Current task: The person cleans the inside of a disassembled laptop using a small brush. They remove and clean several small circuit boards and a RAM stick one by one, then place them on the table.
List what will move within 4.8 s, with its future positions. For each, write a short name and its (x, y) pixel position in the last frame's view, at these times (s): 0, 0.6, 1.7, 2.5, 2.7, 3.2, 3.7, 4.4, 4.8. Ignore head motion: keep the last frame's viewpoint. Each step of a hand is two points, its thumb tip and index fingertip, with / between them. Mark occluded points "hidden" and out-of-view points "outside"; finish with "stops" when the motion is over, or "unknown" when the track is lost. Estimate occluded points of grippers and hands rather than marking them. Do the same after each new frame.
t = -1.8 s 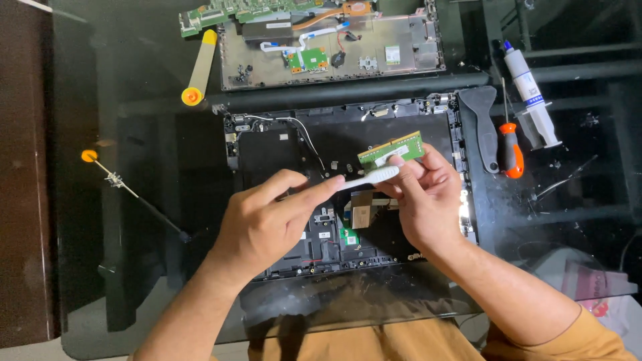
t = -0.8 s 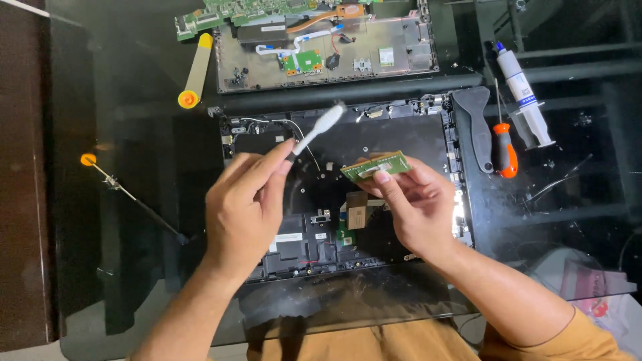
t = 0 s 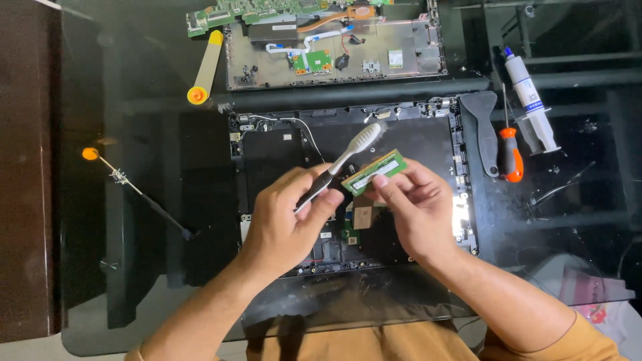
white and black toothbrush: (336, 167) (334, 169) (332, 164) (348, 179) (343, 176) (343, 179) (345, 182) (315, 155) (340, 177)
green RAM stick: (374, 172) (395, 156) (395, 153) (373, 171) (372, 171) (390, 159) (399, 151) (397, 152) (387, 161)
left hand: (341, 190)/(342, 172) (313, 180)/(333, 167) (311, 177)/(333, 161) (328, 185)/(349, 174) (322, 185)/(345, 170) (319, 187)/(344, 173) (321, 187)/(346, 175) (297, 169)/(318, 153) (321, 185)/(343, 171)
right hand: (374, 177)/(376, 160) (398, 164)/(401, 155) (400, 161)/(404, 153) (374, 175)/(376, 165) (377, 175)/(378, 165) (392, 161)/(395, 151) (402, 160)/(404, 151) (403, 160)/(405, 150) (390, 166)/(393, 155)

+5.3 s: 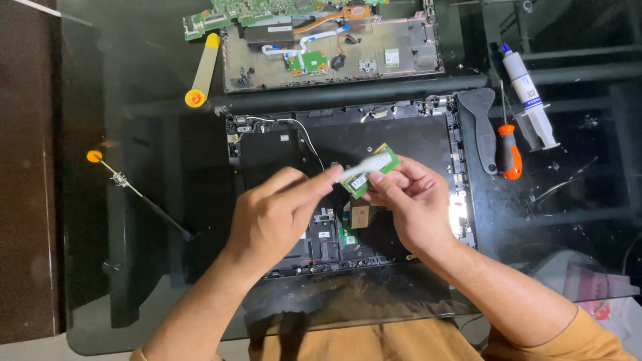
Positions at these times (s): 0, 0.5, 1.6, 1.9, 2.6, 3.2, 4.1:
white and black toothbrush: (338, 178) (274, 139) (245, 134) (257, 139) (271, 144) (336, 181) (336, 182)
green RAM stick: (369, 170) (455, 108) (318, 63) stops
small green wireless card with white label: (392, 57) (392, 57) (394, 60) (394, 61) (411, 89) (391, 165) (385, 171)
left hand: (322, 185)/(341, 170) (267, 158)/(268, 139) (240, 152)/(240, 133) (251, 155)/(251, 137) (264, 164)/(265, 145) (319, 191)/(334, 175) (317, 193)/(337, 178)
right hand: (373, 174)/(374, 163) (456, 115)/(463, 107) (354, 26)/(354, 13) (394, 60)/(405, 37) (398, 89)/(402, 82) (384, 171)/(386, 155) (378, 179)/(381, 163)

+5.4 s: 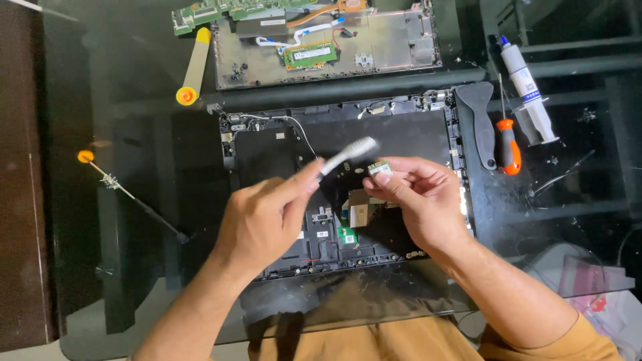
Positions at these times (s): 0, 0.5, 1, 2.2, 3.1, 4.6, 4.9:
white and black toothbrush: (324, 170) (308, 157) (321, 168) (330, 182) (320, 172) (261, 144) (256, 143)
small green wireless card with white label: (380, 170) (377, 176) (345, 198) (386, 172) (380, 167) (379, 45) (380, 47)
left hand: (308, 188)/(325, 165) (294, 174)/(305, 154) (332, 201)/(334, 199) (320, 193)/(328, 179) (309, 183)/(320, 164) (256, 160)/(252, 140) (250, 159)/(248, 141)
right hand: (378, 177)/(380, 160) (374, 183)/(376, 167) (347, 216)/(356, 184) (388, 177)/(417, 155) (383, 175)/(415, 153) (383, 45)/(392, 27) (364, 52)/(366, 38)

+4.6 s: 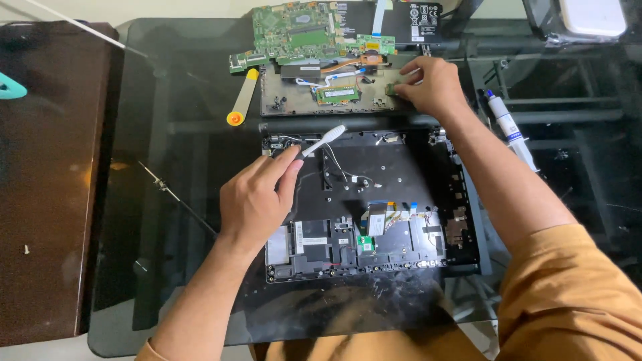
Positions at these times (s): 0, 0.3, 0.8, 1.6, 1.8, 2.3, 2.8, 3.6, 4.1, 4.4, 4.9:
white and black toothbrush: (304, 153) (301, 152) (312, 153) (330, 165) (352, 182) (341, 182) (370, 197) (358, 185) (317, 158) (311, 157) (320, 163)
small metal bracket: (380, 102) (380, 102) (380, 121) (389, 186) (374, 196) (363, 203) (391, 174) (397, 178) (398, 106) (378, 97) (373, 102)
left hand: (298, 166)/(296, 150) (295, 164)/(294, 150) (305, 166)/(307, 151) (318, 176)/(330, 164) (367, 221)/(361, 215) (353, 211)/(354, 215) (353, 207)/(355, 205) (347, 198)/(344, 191) (306, 174)/(301, 165) (302, 173)/(298, 164) (311, 177)/(306, 168)
right hand: (395, 89)/(403, 77) (381, 93)/(383, 83) (377, 131)/(380, 126) (386, 195)/(414, 177) (374, 200)/(388, 210) (380, 213)/(379, 186) (401, 184)/(398, 177) (398, 186)/(399, 180) (399, 109)/(399, 105) (389, 97)/(394, 106) (380, 100)/(383, 104)

